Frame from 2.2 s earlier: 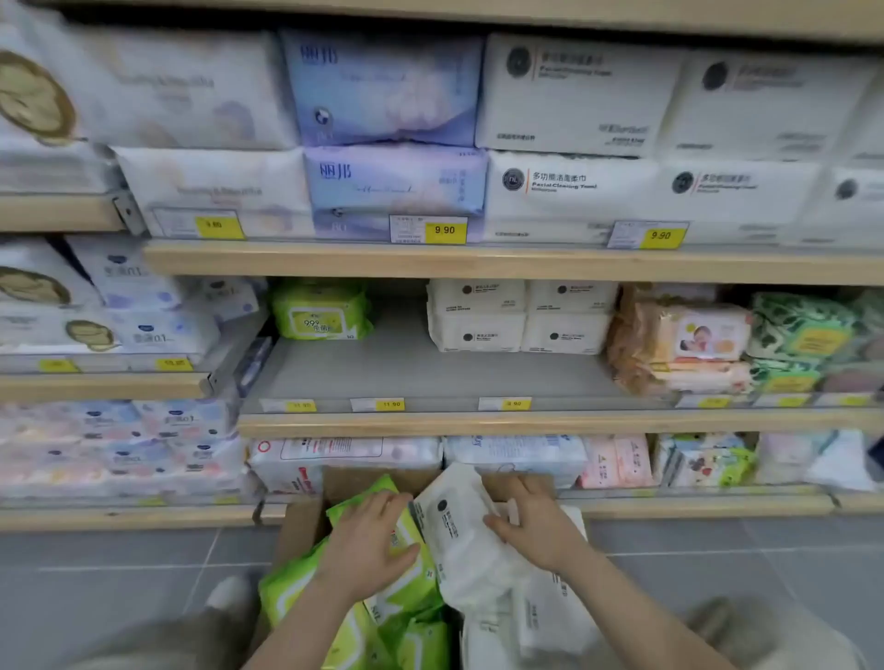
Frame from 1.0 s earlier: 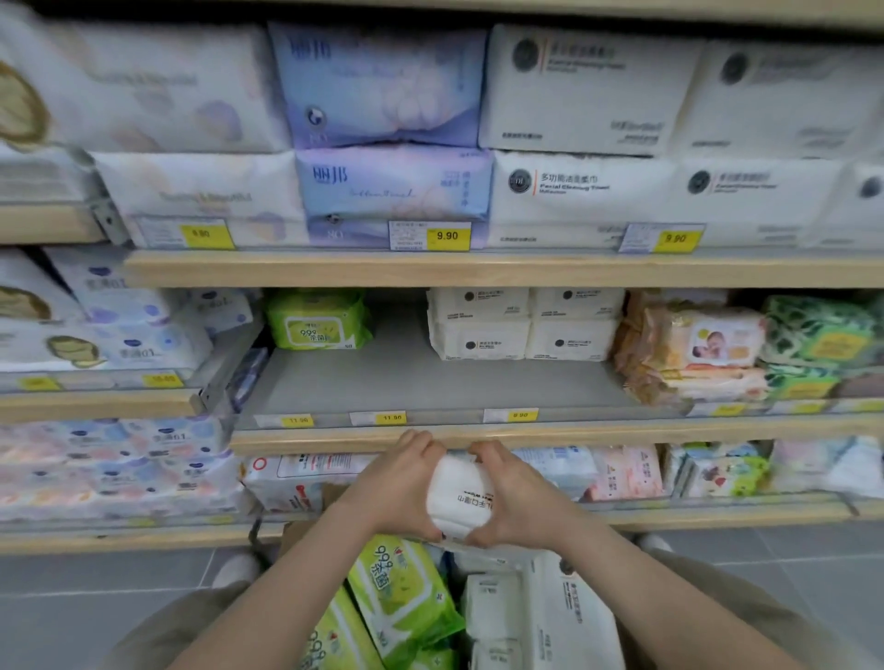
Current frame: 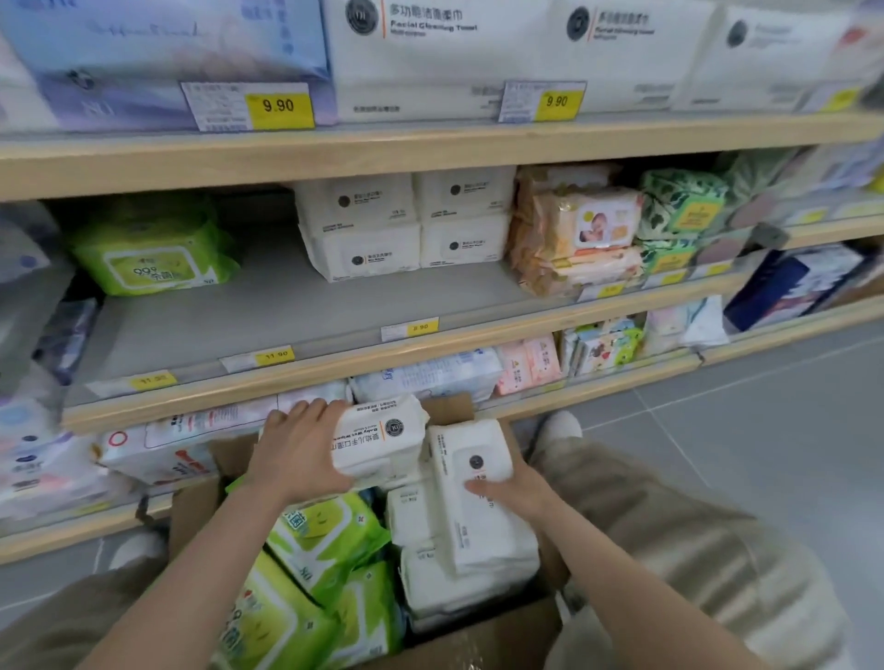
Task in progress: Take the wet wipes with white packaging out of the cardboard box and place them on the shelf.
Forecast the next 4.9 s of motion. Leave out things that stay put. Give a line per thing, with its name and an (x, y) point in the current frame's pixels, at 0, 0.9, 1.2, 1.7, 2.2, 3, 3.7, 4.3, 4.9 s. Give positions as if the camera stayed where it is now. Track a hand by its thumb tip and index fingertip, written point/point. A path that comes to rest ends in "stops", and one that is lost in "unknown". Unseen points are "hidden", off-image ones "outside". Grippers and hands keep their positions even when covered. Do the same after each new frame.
white wet wipes pack: (356, 445) (278, 471) (274, 464) (289, 337) (327, 328) (321, 322) (368, 285) (372, 273) (377, 268)
white wet wipes pack: (481, 495) (422, 503) (426, 498) (459, 268) (457, 265) (477, 252) stops
left hand: (351, 479)/(349, 403) (280, 508)/(270, 420) (277, 504)/(262, 419) (287, 375)/(264, 302) (327, 356)/(309, 290) (326, 351)/(312, 285) (379, 299)/(380, 237) (376, 291)/(395, 238) (358, 503)/(344, 479)
right hand: (461, 486)/(489, 467) (403, 505)/(437, 447) (411, 507)/(438, 444) (454, 295)/(436, 231) (420, 292)/(399, 243) (468, 295)/(442, 258) (484, 315)/(481, 296) (480, 317)/(481, 294) (447, 462)/(440, 425)

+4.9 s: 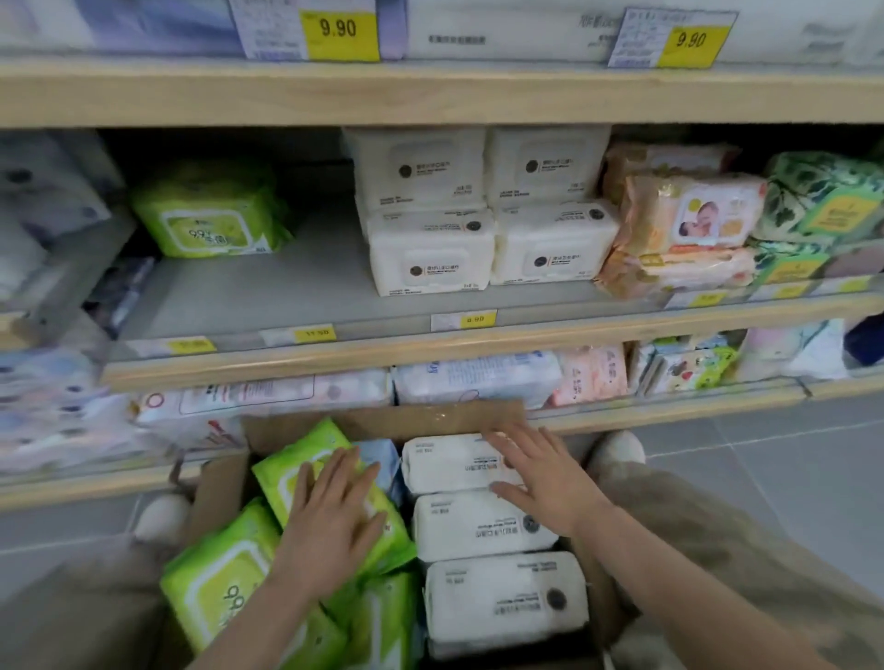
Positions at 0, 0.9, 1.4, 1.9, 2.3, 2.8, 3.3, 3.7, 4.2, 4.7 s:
white wet wipes pack: (482, 524) (482, 524) (486, 513) (365, 477) (355, 479) (347, 475) (312, 305) (367, 256) (384, 269) (382, 268)
white wet wipes pack: (504, 598) (504, 598) (504, 598) (504, 598) (500, 615) (500, 581) (533, 330) (544, 254) (540, 266) (540, 264)
left hand: (385, 509)/(374, 478) (391, 517)/(372, 479) (465, 589)/(445, 468) (344, 547)/(320, 461) (336, 547)/(336, 442) (325, 553)/(331, 442) (293, 360)/(276, 266) (355, 302)/(341, 223) (369, 308)/(360, 236) (368, 309)/(361, 236)
right hand: (492, 480)/(487, 433) (495, 568)/(465, 490) (500, 548)/(481, 450) (476, 548)/(460, 457) outside/(465, 581) (524, 601)/(462, 548) (546, 352)/(496, 293) (558, 270)/(515, 214) (522, 285)/(483, 229) (524, 286)/(478, 236)

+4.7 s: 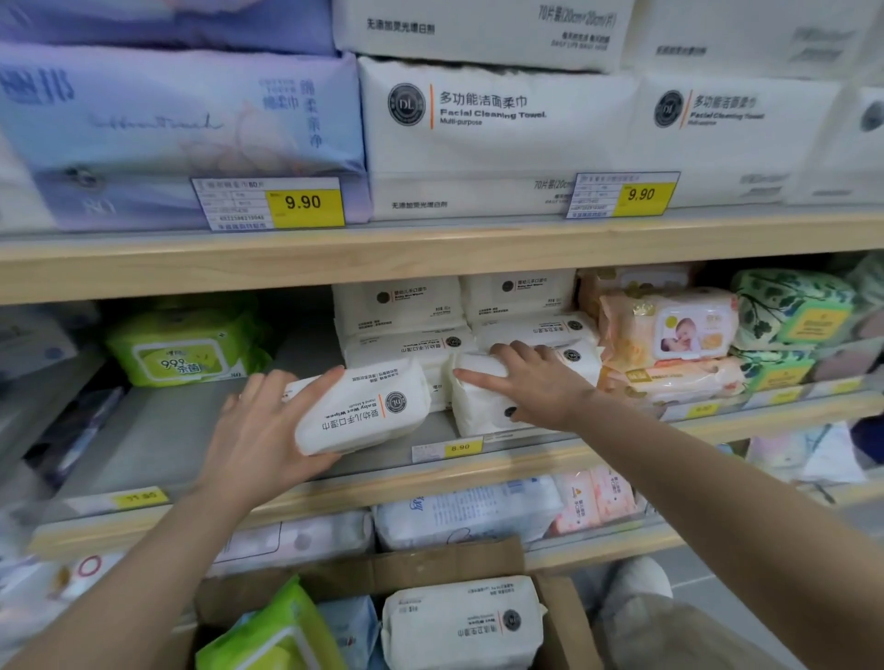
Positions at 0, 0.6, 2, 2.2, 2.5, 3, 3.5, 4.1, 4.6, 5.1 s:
white wet wipes pack: (355, 406) (356, 407) (410, 404) (406, 403) (412, 402) (414, 417) stops
white wet wipes pack: (524, 388) (524, 388) (550, 386) (551, 388) (553, 388) (554, 398) stops
white wet wipes pack: (463, 624) (463, 624) (463, 624) (463, 624) (463, 624) (463, 624) (463, 624) (467, 635) (422, 602) (289, 617)
left hand: (338, 456)/(333, 374) (340, 452)/(334, 375) (407, 439)/(397, 371) (420, 449)/(436, 372) (432, 443)/(446, 372) (373, 537)/(363, 484) outside/(325, 650) outside/(324, 654) outside/(387, 551) outside/(276, 561)
right hand: (509, 410)/(457, 364) (517, 413)/(472, 369) (525, 414)/(503, 356) (529, 415)/(517, 359) (529, 413)/(517, 359) (503, 467)/(488, 418) outside/(446, 598) outside/(450, 595) outside/(422, 555) outside/(324, 554)

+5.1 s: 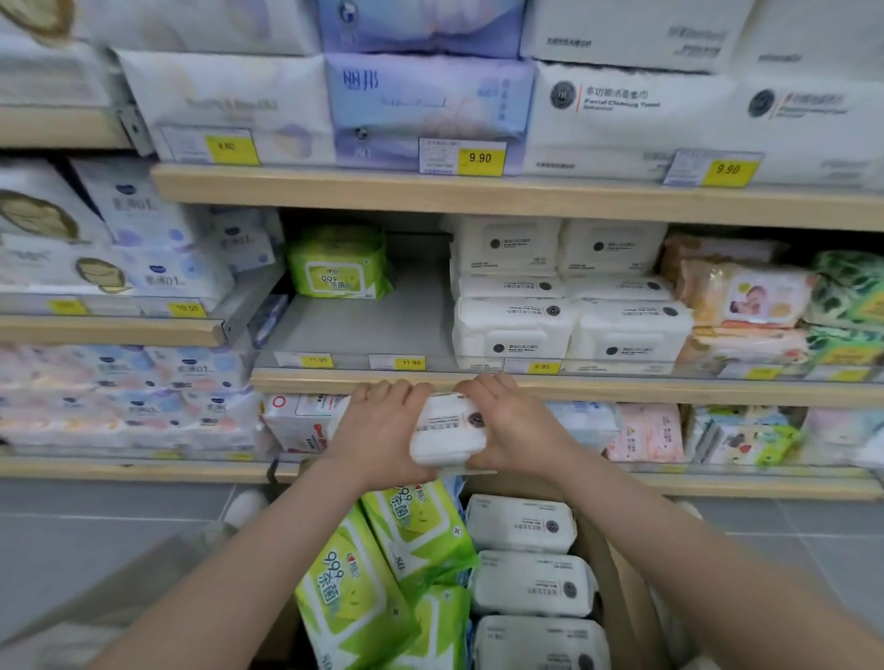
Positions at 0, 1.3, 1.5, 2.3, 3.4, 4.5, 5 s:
white wet wipes pack: (428, 430) (422, 442) (419, 444) (424, 433) (456, 287) (457, 286) (502, 261)
white wet wipes pack: (533, 584) (533, 584) (531, 583) (537, 571) (623, 278) (627, 266) (633, 265)
left hand: (435, 471)/(428, 390) (440, 477)/(434, 409) (435, 483)/(434, 411) (444, 467)/(442, 398) (483, 315)/(469, 256) (486, 313)/(469, 255) (523, 279)/(534, 221)
right hand: (470, 460)/(458, 391) (546, 584)/(504, 541) (544, 583)/(512, 543) (547, 592)/(524, 529) (637, 299)/(618, 243) (573, 280)/(607, 231) (601, 336)/(627, 309)

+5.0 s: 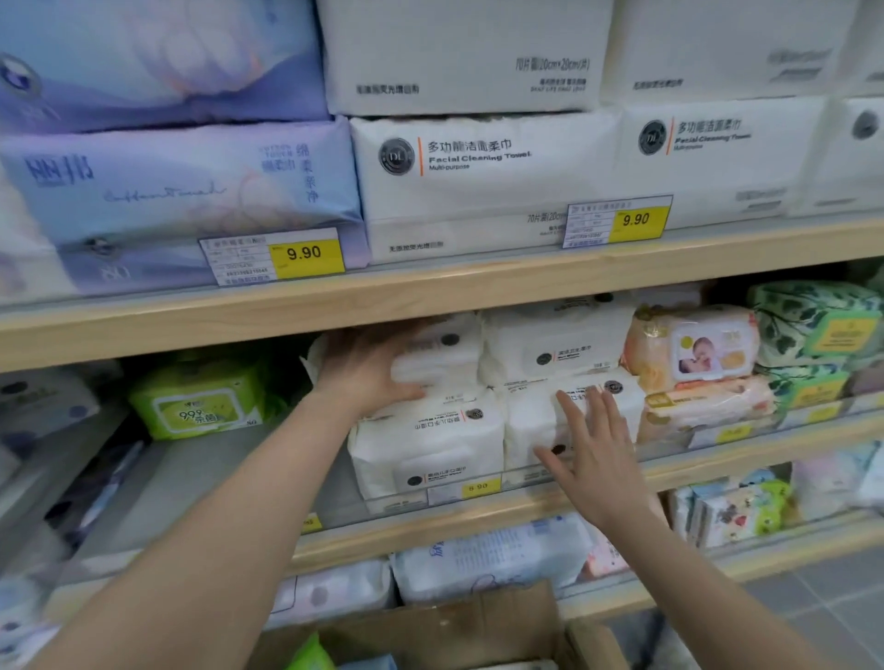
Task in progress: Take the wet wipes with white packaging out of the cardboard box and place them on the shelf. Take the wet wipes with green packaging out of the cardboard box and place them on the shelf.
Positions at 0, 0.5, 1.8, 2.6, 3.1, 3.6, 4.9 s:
white wet wipes pack: (398, 362) (400, 361) (424, 351) stops
green wet wipes pack: outside outside outside outside outside outside (153, 442)
left hand: (425, 384)/(425, 308) (419, 384)/(409, 327) outside outside outside outside outside
right hand: (540, 440)/(564, 392) (530, 435)/(544, 399) outside outside outside outside/(313, 596) (182, 451)/(136, 414)

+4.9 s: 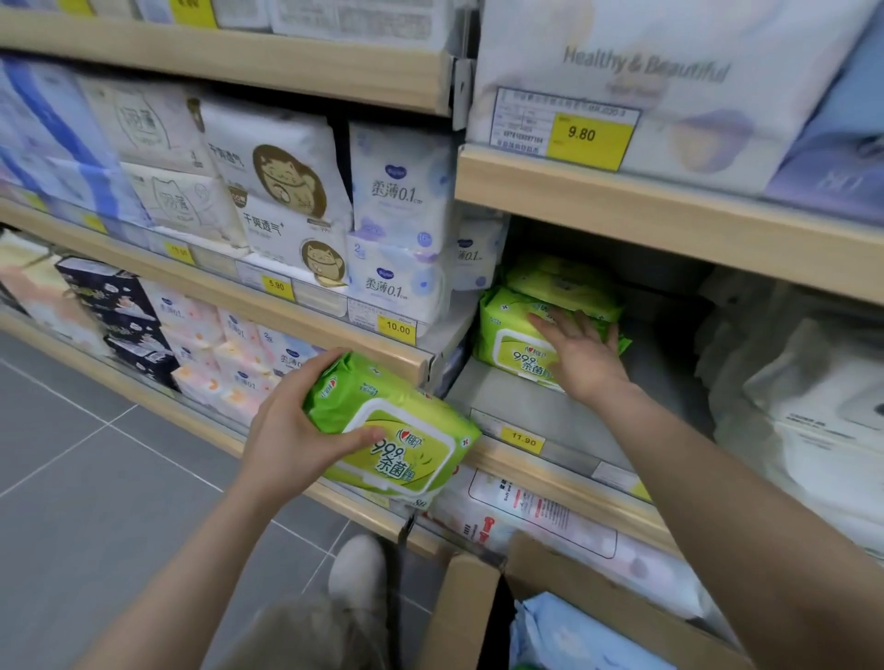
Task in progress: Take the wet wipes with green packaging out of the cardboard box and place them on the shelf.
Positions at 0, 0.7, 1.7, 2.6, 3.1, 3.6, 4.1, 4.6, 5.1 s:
green wet wipes pack: (391, 435) (542, 484) (524, 387) (532, 388) stops
left hand: (387, 437)/(351, 348) (527, 474)/(499, 372) (443, 403)/(423, 343) outside outside/(461, 666) outside/(464, 666) outside/(464, 666) outside outside
right hand: (555, 360)/(534, 310) (535, 524)/(520, 392) (512, 403)/(510, 336) outside outside outside outside outside outside

